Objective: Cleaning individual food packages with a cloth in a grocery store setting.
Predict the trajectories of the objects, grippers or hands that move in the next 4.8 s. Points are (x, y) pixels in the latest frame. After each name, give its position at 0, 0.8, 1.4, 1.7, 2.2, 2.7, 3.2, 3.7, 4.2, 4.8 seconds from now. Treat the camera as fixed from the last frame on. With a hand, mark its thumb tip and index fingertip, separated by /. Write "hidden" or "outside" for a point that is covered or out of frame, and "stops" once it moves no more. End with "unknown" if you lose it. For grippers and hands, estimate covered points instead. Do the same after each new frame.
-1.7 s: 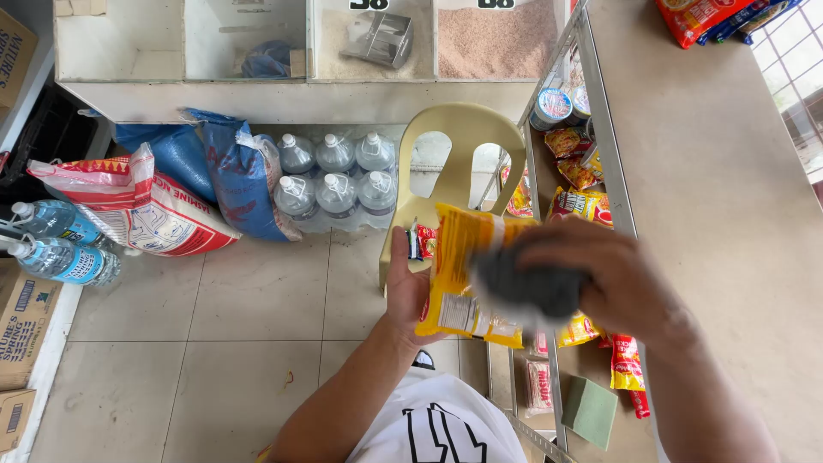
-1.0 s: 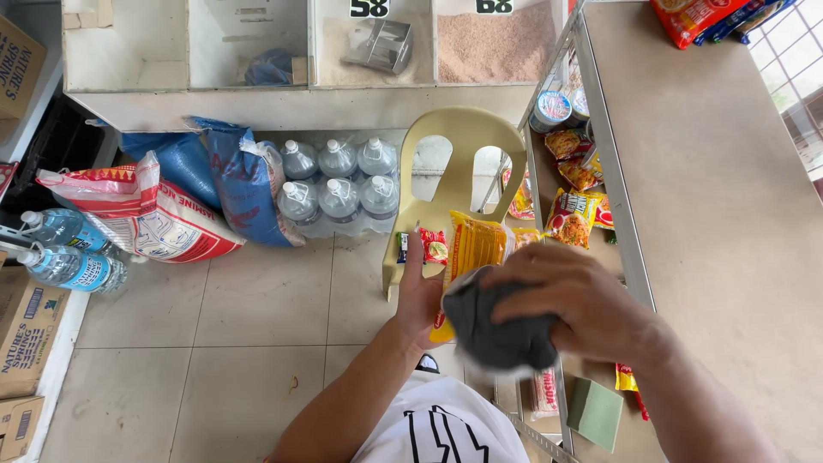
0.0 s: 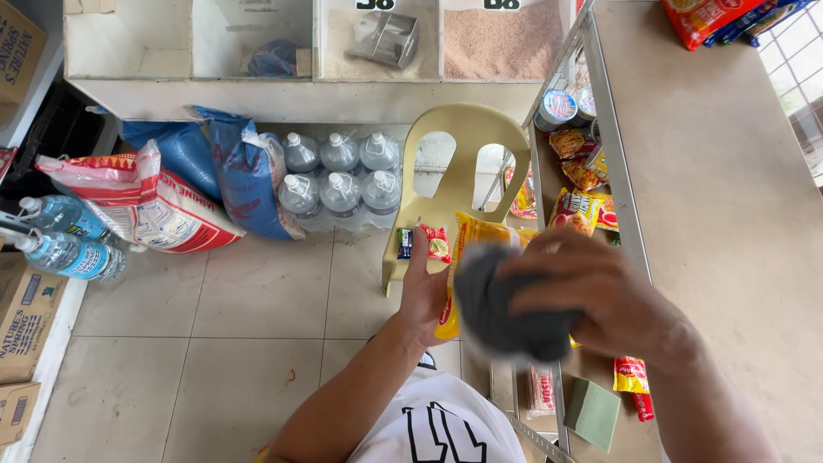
grey and white cloth: (508, 309) (551, 261) (526, 309) (522, 322) (508, 270) (503, 229) (527, 219) (635, 161) (656, 179) (686, 200)
yellow noodle packet: (478, 255) (472, 271) (474, 264) (471, 258) (474, 283) (466, 258) (476, 237) (501, 227) (554, 216) (616, 72)
left hand: (417, 232)/(491, 250) (398, 227)/(471, 238) (396, 229)/(479, 238) (396, 228)/(474, 244) (405, 234)/(482, 246) (429, 249)/(450, 237) (470, 230)/(436, 224) (486, 232)/(478, 211) (527, 225)/(535, 204) (578, 82)/(603, 51)
right hand: (543, 325)/(516, 310) (600, 267)/(559, 225) (560, 307)/(513, 266) (569, 322)/(519, 299) (548, 266)/(512, 232) (554, 243)/(508, 209) (540, 230)/(531, 214) (648, 169)/(647, 167) (665, 192)/(663, 181) (694, 217)/(699, 207)

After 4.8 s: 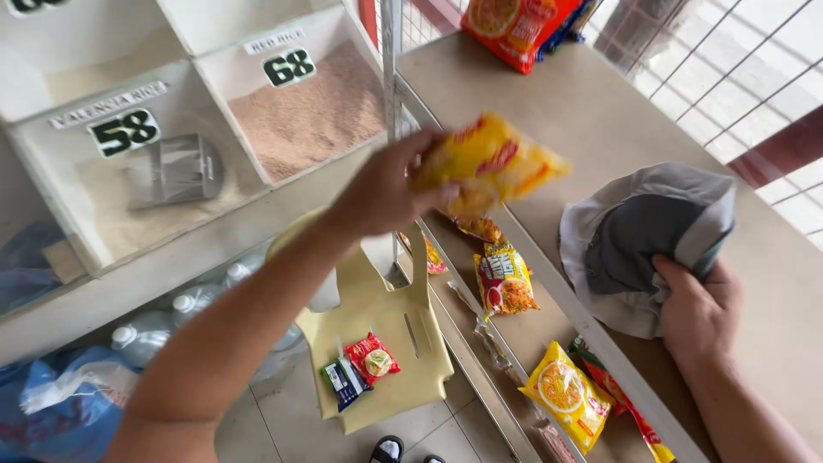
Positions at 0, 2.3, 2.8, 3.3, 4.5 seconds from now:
grey and white cloth: (643, 247) hidden hidden (655, 236) (614, 208)
yellow noodle packet: (489, 165) hidden hidden hidden (560, 43)
red noodle packet: (372, 359) (372, 359) (379, 358) (393, 398) outside
left hand: (449, 196)/(456, 145) (387, 381)/(369, 378) (379, 377)/(378, 383) (382, 410)/(384, 409) outside

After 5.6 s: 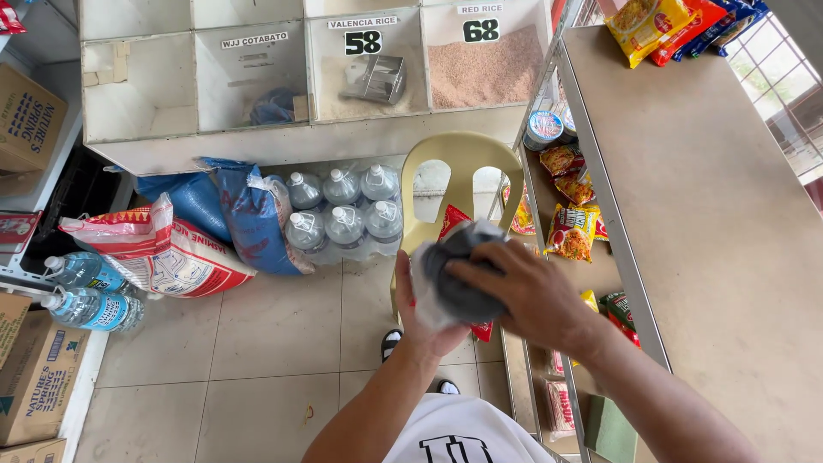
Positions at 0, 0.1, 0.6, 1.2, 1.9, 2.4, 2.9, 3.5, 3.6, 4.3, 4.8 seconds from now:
grey and white cloth: (457, 277) (485, 227) (490, 230) (466, 300) (493, 233) (480, 269) (480, 258) (484, 289) (468, 323) (466, 265) (489, 232)
red noodle packet: (458, 229) (459, 274) (463, 274) (478, 244) (473, 290) (465, 302) (465, 297) (462, 288) (476, 264) (428, 267) (440, 263)
left hand: (394, 256)/(457, 239) (388, 250)/(454, 232) (391, 249)/(461, 230) (399, 254)/(455, 247) (384, 256)/(470, 235) (397, 265)/(469, 249) (392, 259)/(463, 247) (399, 267)/(461, 251) (398, 264)/(467, 259) (381, 250)/(440, 231) (379, 247)/(443, 227)
right hand: (504, 296)/(456, 263) (526, 262)/(487, 226) (525, 262)/(495, 227) (504, 304)/(466, 277) (520, 272)/(503, 238) (506, 283)/(493, 263) (514, 285)/(487, 244) (512, 316)/(500, 294) (504, 327)/(477, 309) (490, 279)/(483, 254) (508, 262)/(503, 221)

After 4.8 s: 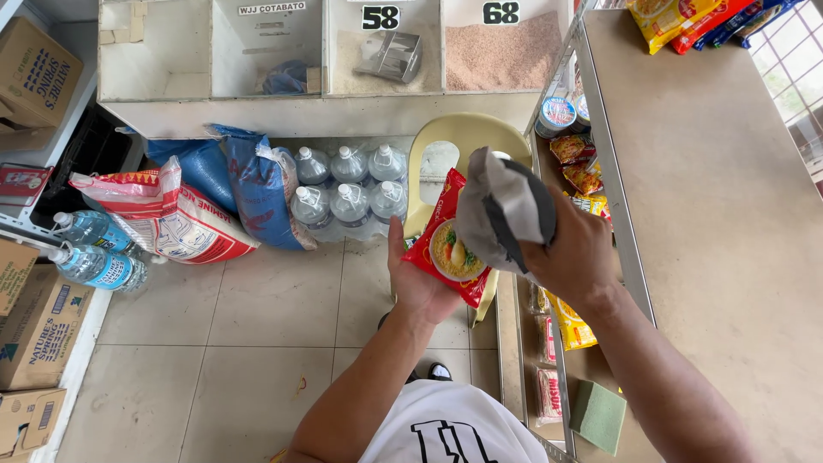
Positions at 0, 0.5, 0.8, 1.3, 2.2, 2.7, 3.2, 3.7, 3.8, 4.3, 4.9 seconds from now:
grey and white cloth: (504, 211) (514, 225) (530, 190) (539, 199) (551, 188) (550, 200) (542, 209) (529, 216) (556, 173) (547, 214) (500, 249)
red noodle packet: (450, 242) (470, 228) (492, 242) (489, 242) (490, 237) (485, 247) (483, 251) (482, 248) (489, 238) (491, 248) (467, 256)
left hand: (391, 219)/(456, 205) (392, 217)/(475, 195) (405, 242)/(497, 197) (481, 230)/(494, 210) (440, 214)/(476, 192) (485, 248)/(484, 200) (480, 251)/(489, 196) (461, 237)/(487, 213) (460, 236)/(475, 196) (462, 233)/(485, 204) (433, 217)/(467, 194)
right hand: (521, 242)/(519, 200) (521, 259)/(503, 209) (537, 229)/(529, 187) (532, 231)/(528, 192) (542, 215)/(548, 186) (535, 221)/(544, 205) (533, 210)/(548, 204) (525, 237)/(540, 215) (544, 214)/(558, 195) (532, 228)/(543, 216) (514, 259)/(528, 240)

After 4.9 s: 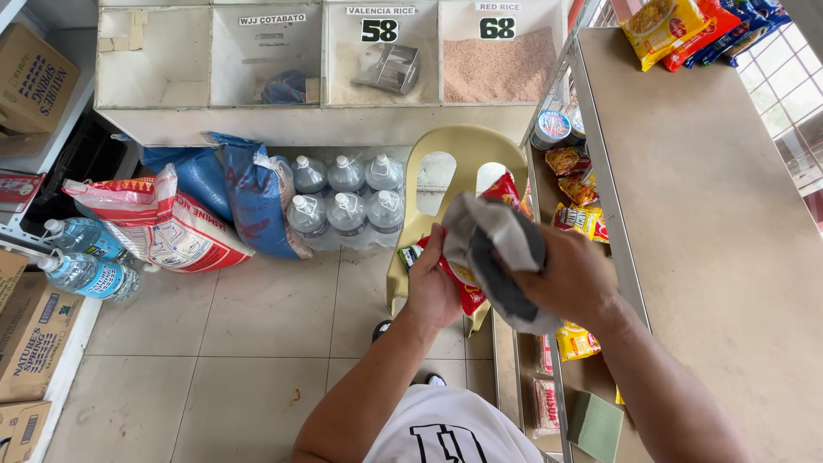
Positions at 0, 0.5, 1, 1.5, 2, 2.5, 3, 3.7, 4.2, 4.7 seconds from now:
grey and white cloth: (499, 257) (523, 221) (544, 201) (541, 218) (507, 269) (480, 268) (531, 205) (517, 239) (552, 192) (493, 225)
red noodle packet: (465, 264) (469, 249) (479, 248) (470, 257) (469, 225) (468, 227) (460, 236) (458, 242) (473, 245) (456, 254)
left hand: (432, 225)/(466, 202) (426, 223)/(458, 202) (427, 219)/(465, 200) (432, 221)/(472, 206) (423, 213)/(467, 200) (413, 214)/(453, 197) (407, 212)/(450, 193) (411, 212)/(453, 192) (421, 215)/(465, 199) (424, 216)/(461, 196)
right hand: (513, 267)/(527, 248) (546, 242)/(559, 213) (558, 223)/(567, 196) (537, 226)/(561, 217) (509, 264)/(527, 234) (510, 270)/(522, 241) (534, 233)/(561, 205) (504, 240)/(517, 233) (556, 205)/(580, 188) (516, 240)/(526, 211)

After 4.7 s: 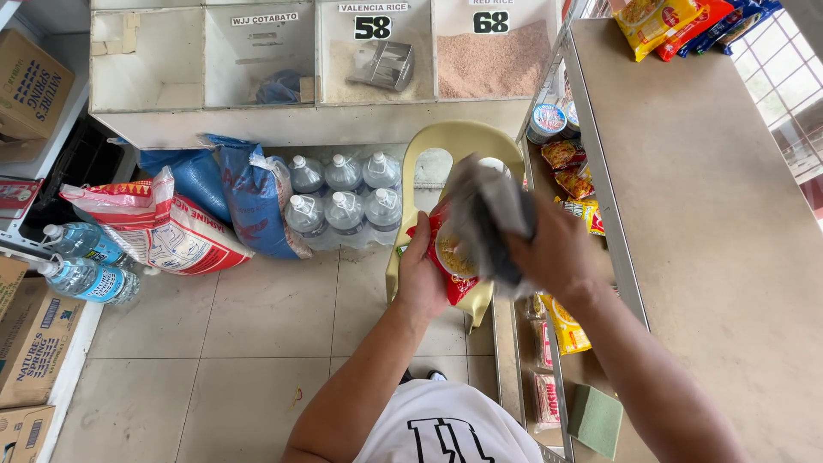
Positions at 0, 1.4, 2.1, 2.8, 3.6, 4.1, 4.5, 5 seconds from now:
grey and white cloth: (489, 221) (528, 221) (533, 221) (577, 185) (522, 201) (605, 150) (480, 254) (542, 189)
red noodle packet: (453, 251) (469, 246) (496, 233) (471, 230) (475, 215) (483, 211) (490, 199) (483, 218)
left hand: (420, 213)/(457, 193) (421, 215)/(458, 198) (482, 235)/(471, 187) (477, 244)/(470, 224) (461, 219)/(469, 210) (450, 215)/(459, 206) (449, 216)/(464, 220) (451, 221)/(468, 210)
right hand: (512, 237)/(521, 207) (538, 230)/(555, 210) (531, 200)/(526, 208) (557, 199)/(586, 163) (506, 226)/(529, 208) (590, 187)/(624, 156) (504, 267)/(484, 220) (535, 221)/(542, 183)

